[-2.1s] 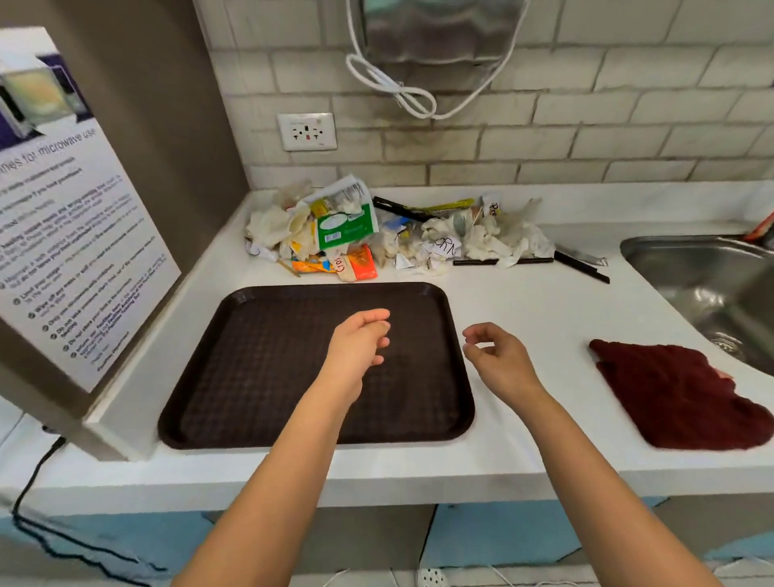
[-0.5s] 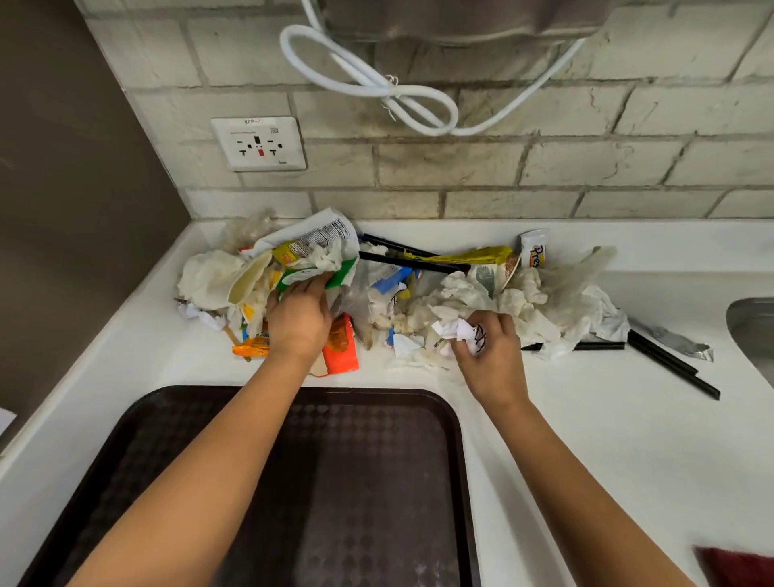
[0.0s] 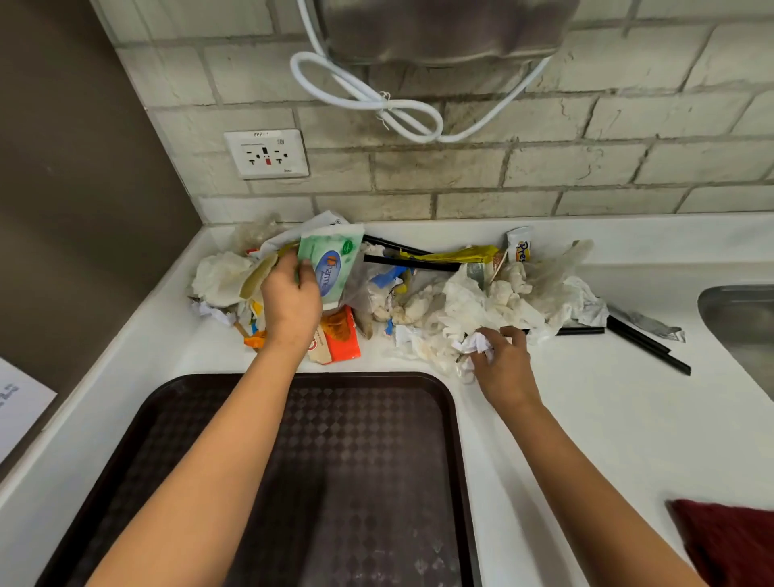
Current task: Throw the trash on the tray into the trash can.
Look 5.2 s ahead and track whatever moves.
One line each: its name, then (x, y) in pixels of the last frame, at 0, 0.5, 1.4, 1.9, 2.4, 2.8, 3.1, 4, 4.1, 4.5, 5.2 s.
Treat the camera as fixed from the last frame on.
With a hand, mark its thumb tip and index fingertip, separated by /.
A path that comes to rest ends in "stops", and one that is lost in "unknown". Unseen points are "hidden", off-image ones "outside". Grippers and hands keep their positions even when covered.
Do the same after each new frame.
green wipes packet: (329, 263) (357, 296) outside outside outside outside outside outside stops
crumpled paper with black writing: (476, 345) (543, 344) outside outside outside outside outside outside outside outside hidden
left hand: (301, 261)/(313, 261) (329, 308)/(330, 284) outside outside outside outside outside outside outside outside outside
right hand: (480, 347)/(475, 335) (529, 349)/(554, 326) outside outside outside outside outside outside outside outside outside

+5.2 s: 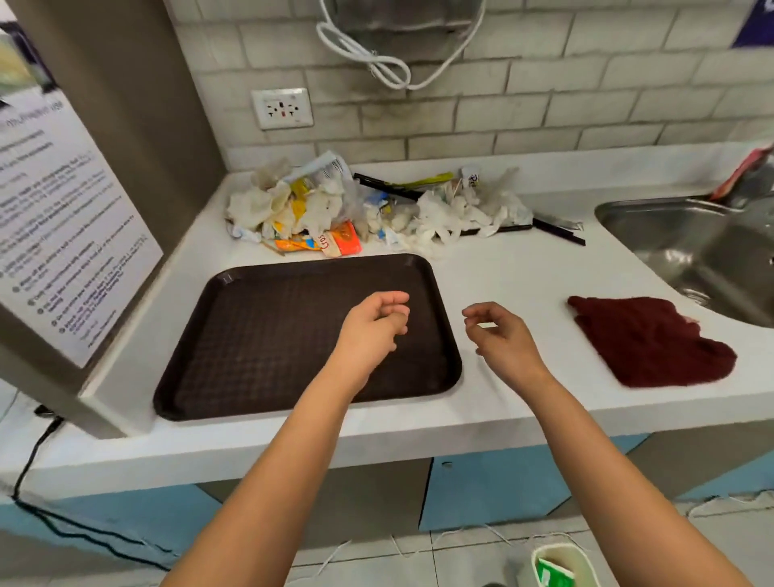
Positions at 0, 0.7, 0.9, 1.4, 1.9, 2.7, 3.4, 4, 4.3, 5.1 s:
crumpled white tissue wad: (317, 215) (317, 215) (317, 215) hidden hidden (307, 214) (304, 239) (294, 171) (374, 237) (496, 374)
crumpled white tissue: (435, 214) (435, 214) (435, 214) (426, 219) (442, 216) (444, 236) (450, 245) (440, 247) (450, 248) (553, 374)
left hand: (399, 308)/(409, 292) (332, 232)/(336, 221) (330, 218)/(330, 206) (334, 208)/(334, 192) (325, 201)/(322, 193) (293, 183)/(293, 182) (310, 237)/(294, 229) (302, 165)/(295, 146) (371, 223)/(377, 200) (495, 394)/(501, 368)
right hand: (471, 321)/(462, 313) (451, 239)/(442, 229) (454, 226)/(438, 213) (438, 223)/(425, 214) (438, 215)/(442, 200) (441, 231)/(446, 216) (456, 240)/(455, 224) (448, 244)/(446, 227) (457, 245)/(450, 230) (560, 384)/(550, 360)

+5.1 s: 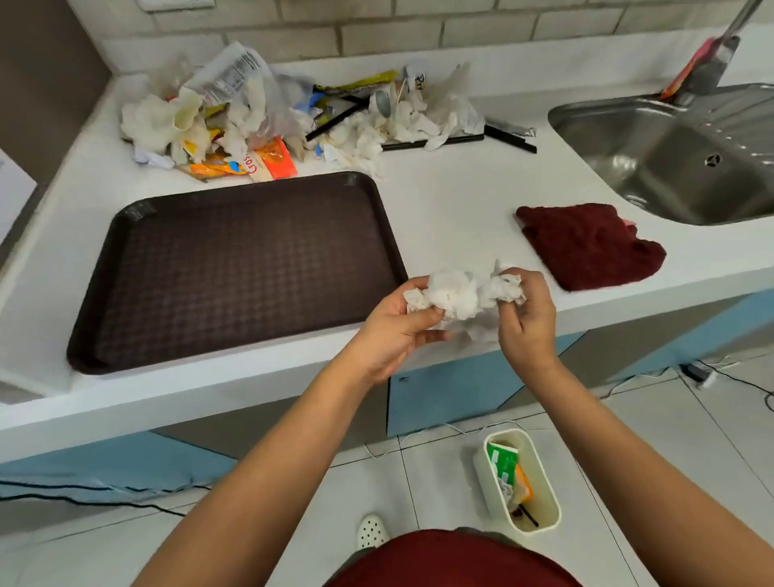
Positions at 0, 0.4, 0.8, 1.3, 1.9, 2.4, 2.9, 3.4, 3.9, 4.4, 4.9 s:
crumpled white tissue wad: (447, 294) (491, 392) (498, 458) (499, 486) (500, 472) (501, 466) (501, 466) (501, 466) hidden hidden hidden
crumpled white tissue: (502, 289) (544, 388) (555, 474) (544, 501) (522, 500) (514, 484) (514, 484) (514, 484) hidden hidden hidden
left hand: (442, 314)/(448, 287) (514, 415)/(517, 387) (540, 457)/(537, 440) (535, 481)/(526, 464) (532, 468)/(516, 453) (509, 470)/(508, 465) (514, 439)/(522, 433) (496, 331)/(512, 320) (327, 227)/(337, 214) (290, 168)/(295, 154) (263, 115)/(250, 111)
right hand: (507, 298)/(497, 275) (569, 398)/(560, 384) (591, 481)/(584, 459) (565, 503)/(571, 490) (548, 491)/(545, 478) (547, 497)/(538, 490) (530, 458)/(525, 445) (526, 339)/(530, 318) (421, 263)/(413, 246) (422, 198)/(413, 187) (390, 157)/(382, 147)

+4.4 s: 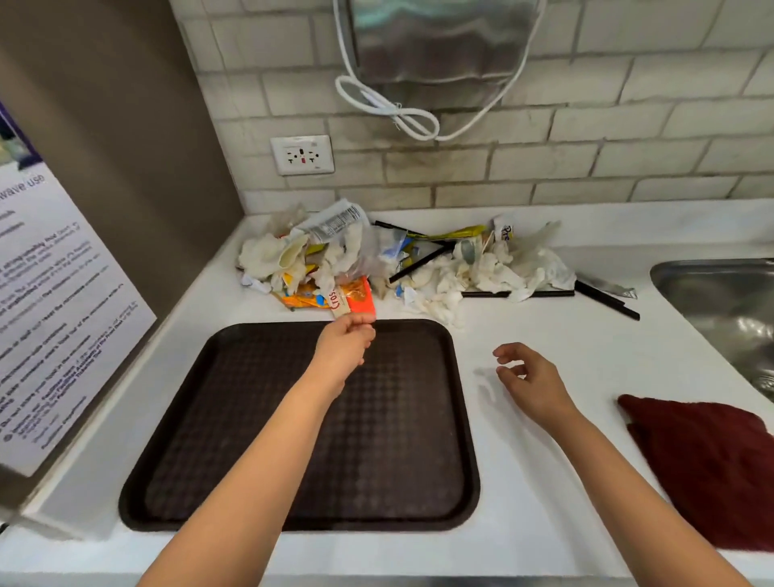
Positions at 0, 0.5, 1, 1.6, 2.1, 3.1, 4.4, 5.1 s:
folded white tissue: (347, 248) (347, 248) (355, 246) (321, 237) (386, 276) (539, 571) outside outside
twisted white tissue: (439, 303) (439, 303) (434, 299) (479, 282) (528, 270) (640, 554) outside outside
left hand: (370, 327)/(376, 315) (354, 262)/(344, 257) (352, 260)/(351, 241) (314, 229)/(313, 223) (384, 278)/(385, 265) outside outside outside
right hand: (502, 368)/(493, 356) (470, 312)/(462, 299) (448, 315)/(432, 308) (485, 298)/(484, 288) (528, 299)/(533, 293) outside outside outside

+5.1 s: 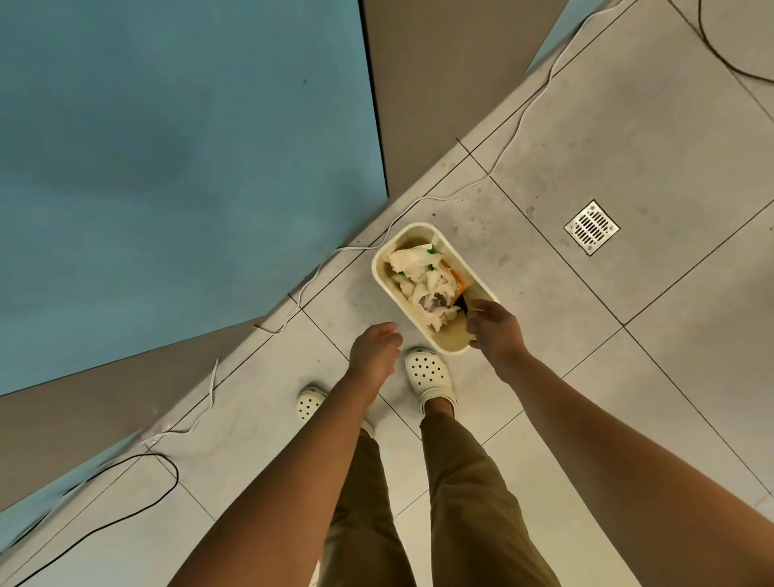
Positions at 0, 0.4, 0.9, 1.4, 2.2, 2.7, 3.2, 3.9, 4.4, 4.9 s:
left hand: (396, 337)/(395, 325) (363, 335)/(370, 319) unknown
right hand: (472, 324)/(466, 308) (431, 331)/(420, 315) unknown

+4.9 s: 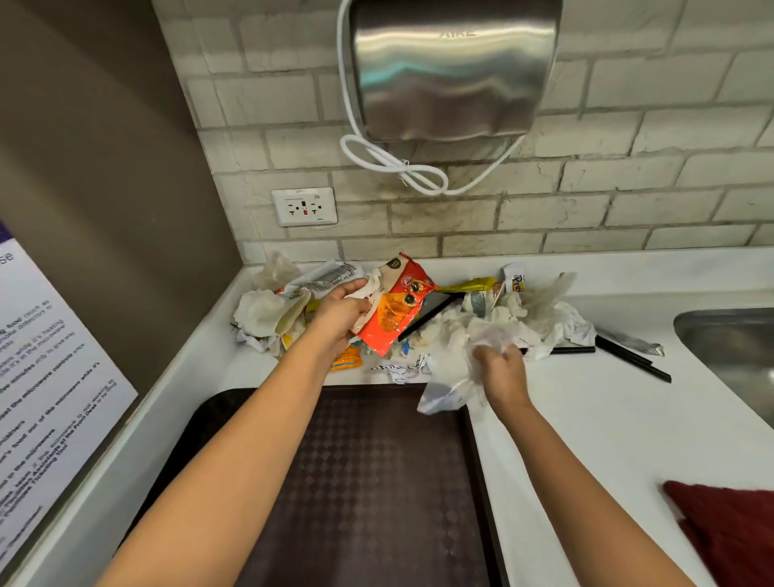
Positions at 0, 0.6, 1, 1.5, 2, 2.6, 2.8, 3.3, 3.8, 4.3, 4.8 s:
orange-red snack wrapper: (392, 303) (405, 321) (418, 324) (428, 325) (414, 320) (480, 494) outside outside outside outside outside
clear plastic bag: (466, 366) (431, 369) (431, 370) (443, 369) (493, 374) (637, 558) outside outside outside outside outside
left hand: (367, 310)/(367, 284) (382, 319)/(384, 314) (398, 320)/(402, 313) (404, 315)/(380, 305) (394, 331)/(379, 301) (422, 502)/(454, 493) outside outside outside outside outside
right hand: (475, 351)/(474, 344) (421, 342)/(423, 344) (418, 339)/(417, 338) (430, 341)/(437, 335) (496, 345)/(496, 351) (612, 520)/(622, 531) outside outside outside outside outside

